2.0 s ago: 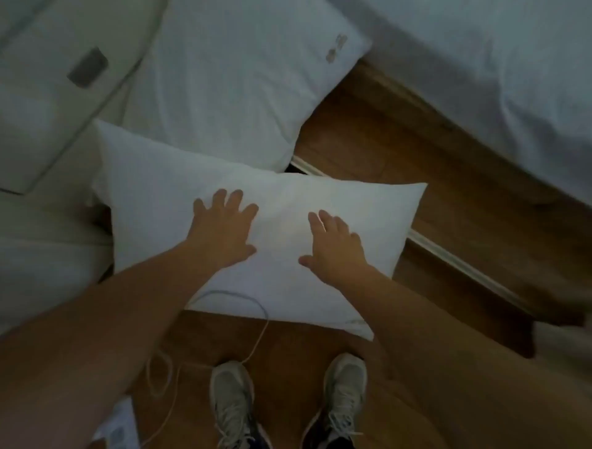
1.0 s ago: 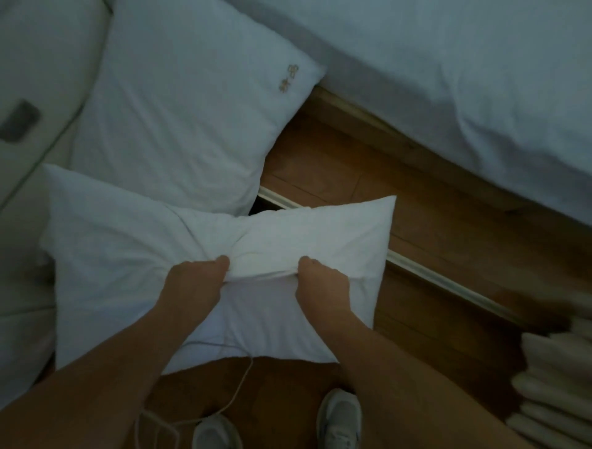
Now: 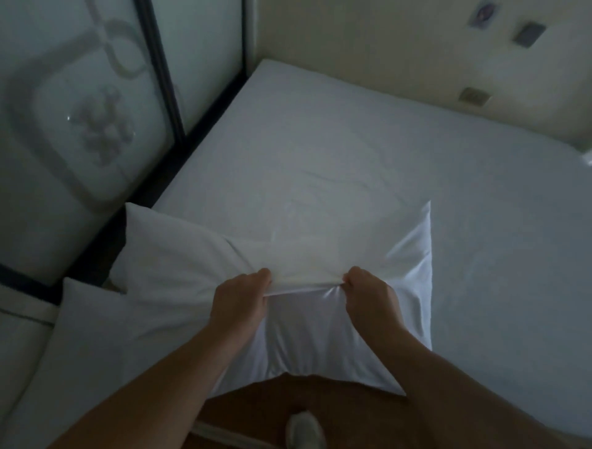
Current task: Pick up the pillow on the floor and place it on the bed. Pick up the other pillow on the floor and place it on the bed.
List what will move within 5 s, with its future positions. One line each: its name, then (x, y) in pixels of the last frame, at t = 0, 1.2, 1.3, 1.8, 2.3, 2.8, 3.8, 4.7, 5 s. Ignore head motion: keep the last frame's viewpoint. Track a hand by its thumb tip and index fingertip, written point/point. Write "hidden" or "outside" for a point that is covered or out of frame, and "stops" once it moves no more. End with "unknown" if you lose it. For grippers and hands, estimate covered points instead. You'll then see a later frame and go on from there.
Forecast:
white pillow with faint gold lettering: (282, 296) (353, 224) (353, 224) (353, 224) (353, 224) (353, 224) (353, 224) hidden hidden
white pillow with two gold characters: (79, 356) (79, 356) (79, 356) (79, 356) (121, 396) (127, 394) (245, 219) (271, 209) (270, 195)
left hand: (253, 308)/(261, 295) (319, 196)/(310, 184) (291, 205)/(283, 195) (93, 359)/(73, 357) (103, 438)/(41, 431) (116, 435)/(57, 425) (212, 197)/(214, 193) (262, 187)/(258, 181) (254, 160)/(252, 165)
right hand: (353, 286)/(352, 288) (352, 191)/(355, 181) (329, 197)/(330, 187) (160, 315)/(154, 297) (130, 389)/(70, 376) (102, 376)/(107, 364) (249, 143)/(269, 142) (281, 168)/(281, 167) (282, 127)/(282, 128)

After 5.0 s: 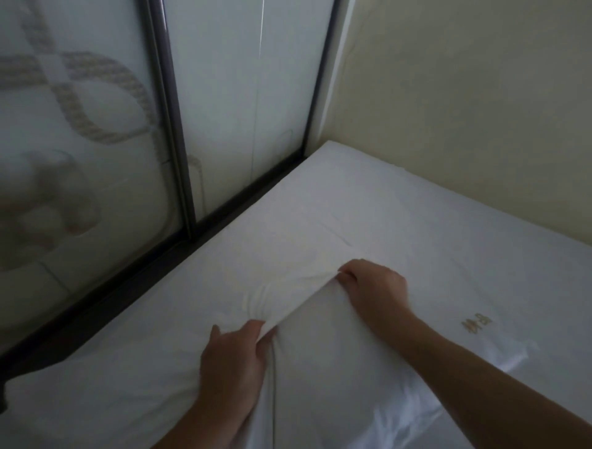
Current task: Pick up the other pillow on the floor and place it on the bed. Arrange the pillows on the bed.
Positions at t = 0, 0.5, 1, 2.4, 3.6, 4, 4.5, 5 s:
white pillow with two gold characters: (291, 361) (363, 200) (343, 243) (348, 208) (332, 203) (337, 191) (333, 202) (332, 201)
left hand: (266, 337)/(258, 343) (365, 167)/(354, 182) (350, 227)/(331, 212) (350, 190)/(347, 205) (342, 194)/(327, 185) (351, 169)/(344, 171) (339, 199)/(305, 187) (297, 193)/(271, 189)
right hand: (340, 268)/(340, 267) (405, 114)/(402, 115) (339, 198)/(360, 188) (373, 171)/(373, 173) (361, 170)/(364, 171) (382, 143)/(383, 148) (356, 164)/(363, 158) (381, 171)/(396, 171)

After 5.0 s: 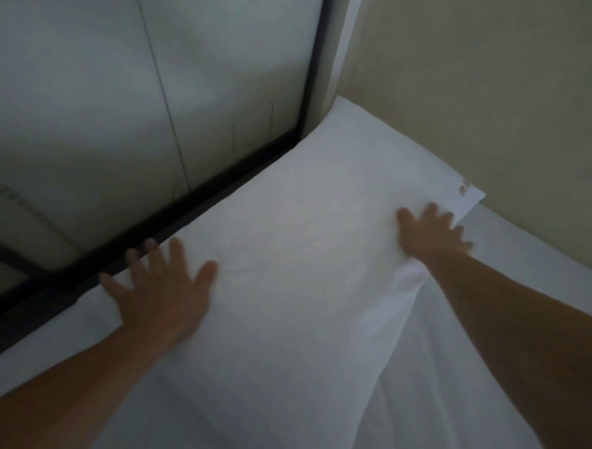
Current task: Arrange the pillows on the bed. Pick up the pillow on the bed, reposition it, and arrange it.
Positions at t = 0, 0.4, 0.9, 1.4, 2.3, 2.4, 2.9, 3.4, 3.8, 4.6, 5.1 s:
white pillow with two gold characters: (296, 264) (296, 263) (288, 271) (302, 294) stops
left hand: (210, 261)/(170, 237) (283, 277)/(249, 231) (197, 308)/(185, 265) (126, 443)/(137, 319) unknown
right hand: (405, 209)/(435, 206) (376, 217)/(400, 203) (349, 289)/(379, 269) outside/(387, 402) unknown

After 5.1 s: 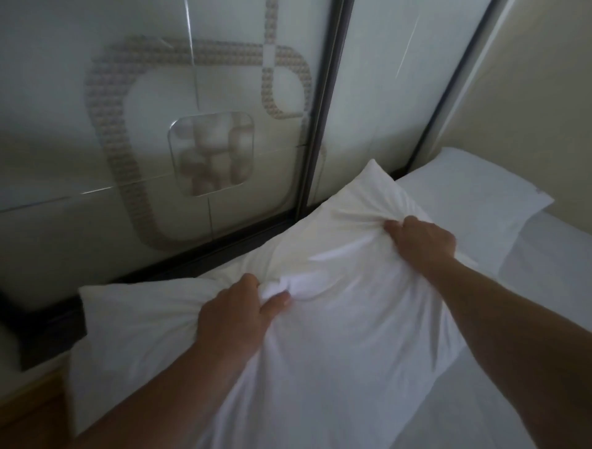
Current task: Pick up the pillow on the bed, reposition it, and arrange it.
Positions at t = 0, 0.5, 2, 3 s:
white pillow with faint gold lettering: (291, 329) (282, 339) (279, 340) (278, 397)
left hand: (289, 291)/(259, 298) (254, 325)/(205, 299) (289, 352)/(247, 303) (225, 389)/(181, 334)
right hand: (390, 221)/(405, 230) (339, 257)/(351, 239) (381, 268)/(397, 256) (342, 323)/(355, 286)

